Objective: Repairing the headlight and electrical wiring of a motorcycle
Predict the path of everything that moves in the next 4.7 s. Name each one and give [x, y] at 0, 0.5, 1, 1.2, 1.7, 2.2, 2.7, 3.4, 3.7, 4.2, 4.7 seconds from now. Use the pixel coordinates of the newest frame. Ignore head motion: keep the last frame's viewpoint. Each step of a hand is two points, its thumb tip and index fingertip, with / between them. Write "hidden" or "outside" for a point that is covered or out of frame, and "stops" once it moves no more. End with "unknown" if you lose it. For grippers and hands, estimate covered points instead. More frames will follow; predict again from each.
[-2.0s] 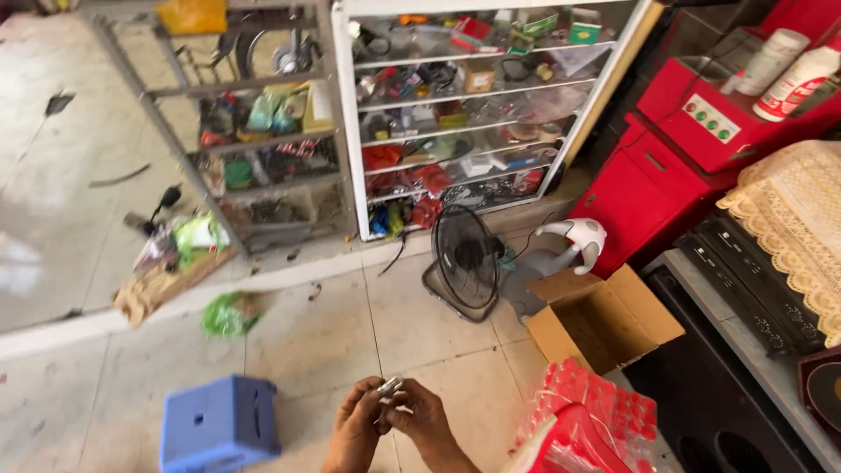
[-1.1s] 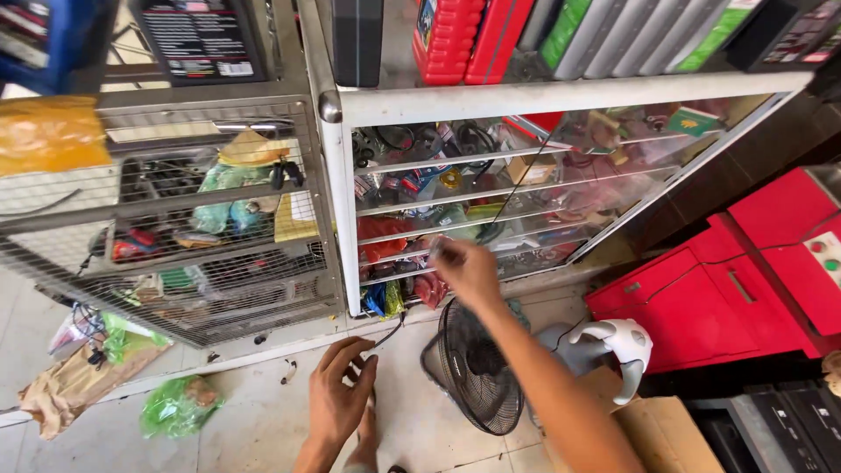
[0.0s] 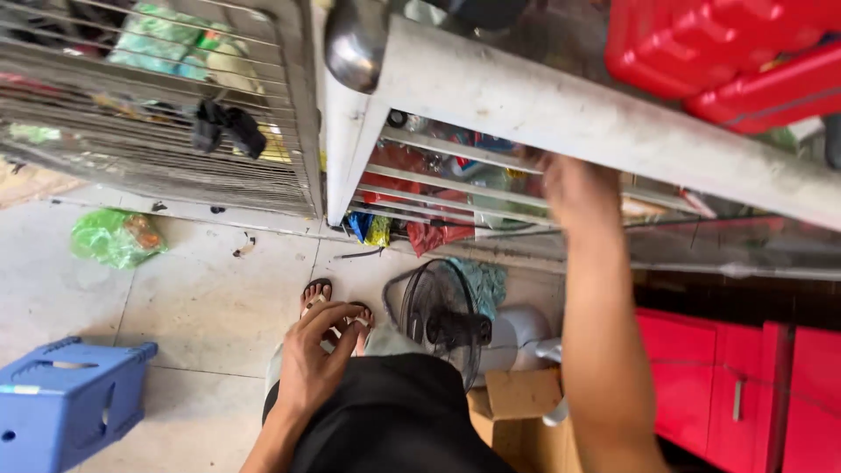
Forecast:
small glass headlight bulb: [233, 423] outside outside outside hidden hidden hidden outside outside hidden hidden
left hand: [360, 327]/[361, 313] outside outside unknown
right hand: [513, 165]/[504, 152] outside outside unknown

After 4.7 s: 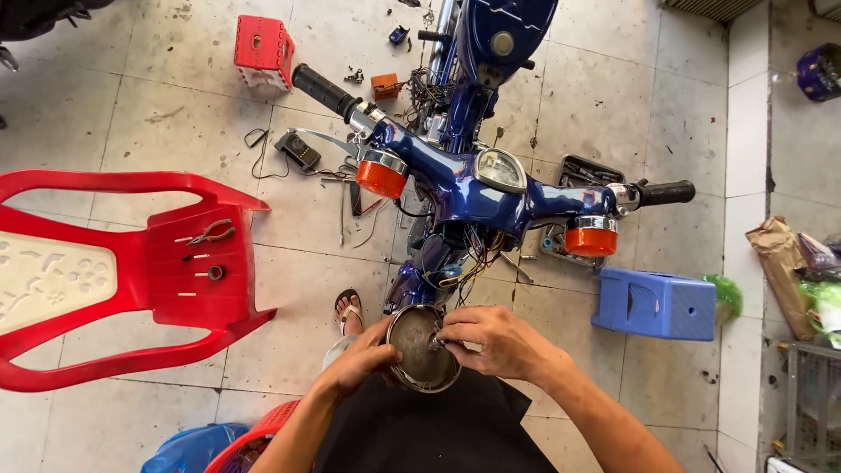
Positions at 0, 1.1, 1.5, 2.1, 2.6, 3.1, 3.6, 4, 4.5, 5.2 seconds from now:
small glass headlight bulb: [436, 342] [435, 351] [428, 349] [415, 346] [416, 356] [417, 351] [422, 360] [427, 363] hidden hidden
round metal headlight reflector: [422, 348] [422, 355] [416, 355] [403, 355] [403, 359] [405, 355] [406, 363] [411, 363] [418, 364] [419, 368]
wired bulb socket with blue boot: [451, 273] [451, 273] [451, 273] [467, 296] [461, 338] [458, 345] [457, 355] [457, 358] [454, 358] [450, 363]
left hand: [393, 357]/[415, 323] [392, 368]/[413, 326] [390, 368]/[410, 330] [378, 365]/[395, 331] [379, 370]/[390, 324] [380, 365]/[395, 323] [383, 371]/[401, 329] [388, 374]/[403, 319] [411, 375]/[416, 313] [417, 383]/[416, 319]
right hand: [452, 346]/[442, 337] [444, 356]/[436, 345] [449, 349]/[441, 345] [452, 293]/[463, 272] [462, 337]/[462, 308] [462, 361]/[460, 331] [447, 379]/[449, 353] [446, 381]/[447, 358] [444, 382]/[447, 364] [442, 386]/[444, 370]

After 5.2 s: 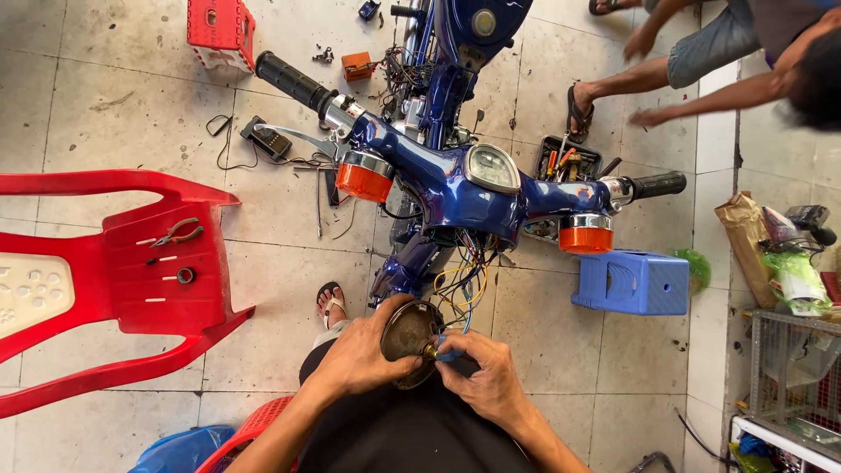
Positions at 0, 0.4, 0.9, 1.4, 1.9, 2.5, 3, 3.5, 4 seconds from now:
wired bulb socket with blue boot: [447, 352] [442, 353] [444, 349] [447, 346] [448, 348] [446, 346] [450, 334] stops
left hand: [412, 365]/[407, 297] [416, 363]/[408, 297] [417, 352]/[409, 294] [418, 354]/[409, 291] [418, 354]/[411, 292] [417, 351]/[410, 291] [411, 342]/[411, 283] [416, 339]/[421, 288] [417, 339]/[421, 287]
right hand: [438, 367]/[440, 352] [437, 366]/[438, 353] [435, 366]/[438, 349] [440, 362]/[439, 347] [441, 364]/[442, 352] [440, 363]/[444, 355] [442, 352]/[444, 339] [436, 345]/[446, 330] [437, 346]/[445, 333]

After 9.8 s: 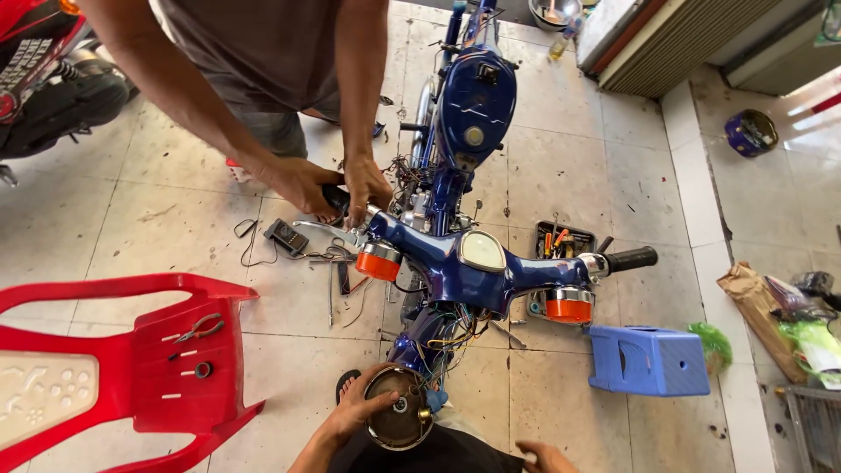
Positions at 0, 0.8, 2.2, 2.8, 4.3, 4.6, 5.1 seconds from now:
small glass headlight bulb: [399, 405] [393, 402] [397, 388] [403, 388] hidden hidden [416, 400]
round metal headlight reflector: [397, 409] [391, 407] [398, 391] [402, 391] [411, 404] stops
wired bulb socket with blue boot: [436, 398] [436, 398] [436, 398] [433, 365] [424, 391] [421, 398] [465, 371]
left hand: [398, 397]/[396, 367] [392, 397]/[390, 367] [395, 383]/[387, 354] [402, 382]/[389, 354] [415, 392]/[403, 362] stops

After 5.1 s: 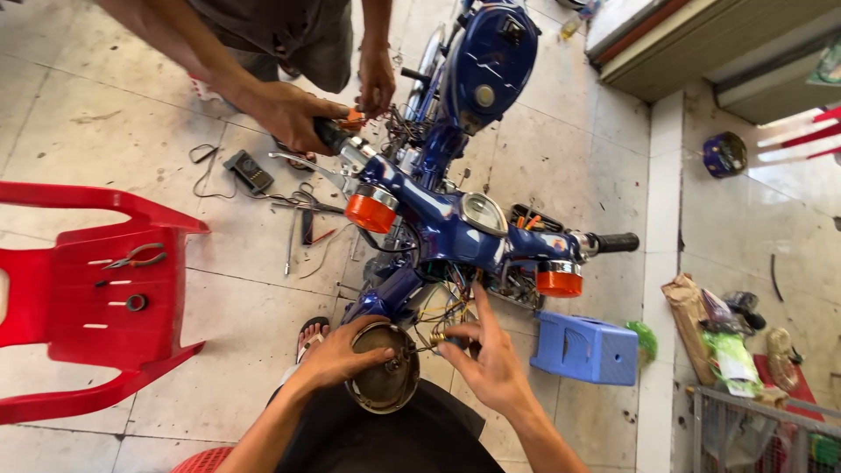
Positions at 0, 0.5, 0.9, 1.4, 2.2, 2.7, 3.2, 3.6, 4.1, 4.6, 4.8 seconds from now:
round metal headlight reflector: [382, 367] [387, 373] [391, 368] [394, 370] [389, 373] [388, 374] [390, 373] [391, 375] [389, 342] [389, 348] [388, 369]
wired bulb socket with blue boot: [452, 342] [460, 300] [456, 291] [415, 372] [406, 368] hidden hidden hidden hidden hidden hidden
left hand: [388, 357]/[383, 325] [389, 363]/[387, 325] [396, 354]/[394, 320] [400, 361]/[390, 325] [396, 364]/[389, 331] [399, 364]/[391, 329] [397, 363]/[392, 331] [399, 363]/[391, 329] [393, 326]/[395, 309] [389, 327]/[388, 325] [391, 348]/[385, 324]
right hand: [441, 351]/[476, 287] [455, 291]/[494, 211] [455, 296]/[462, 240] [423, 378]/[418, 365] [419, 384]/[402, 372] [418, 378]/[404, 369] [418, 375]/[404, 368] [420, 375]/[409, 370] [420, 361]/[404, 359] unknown

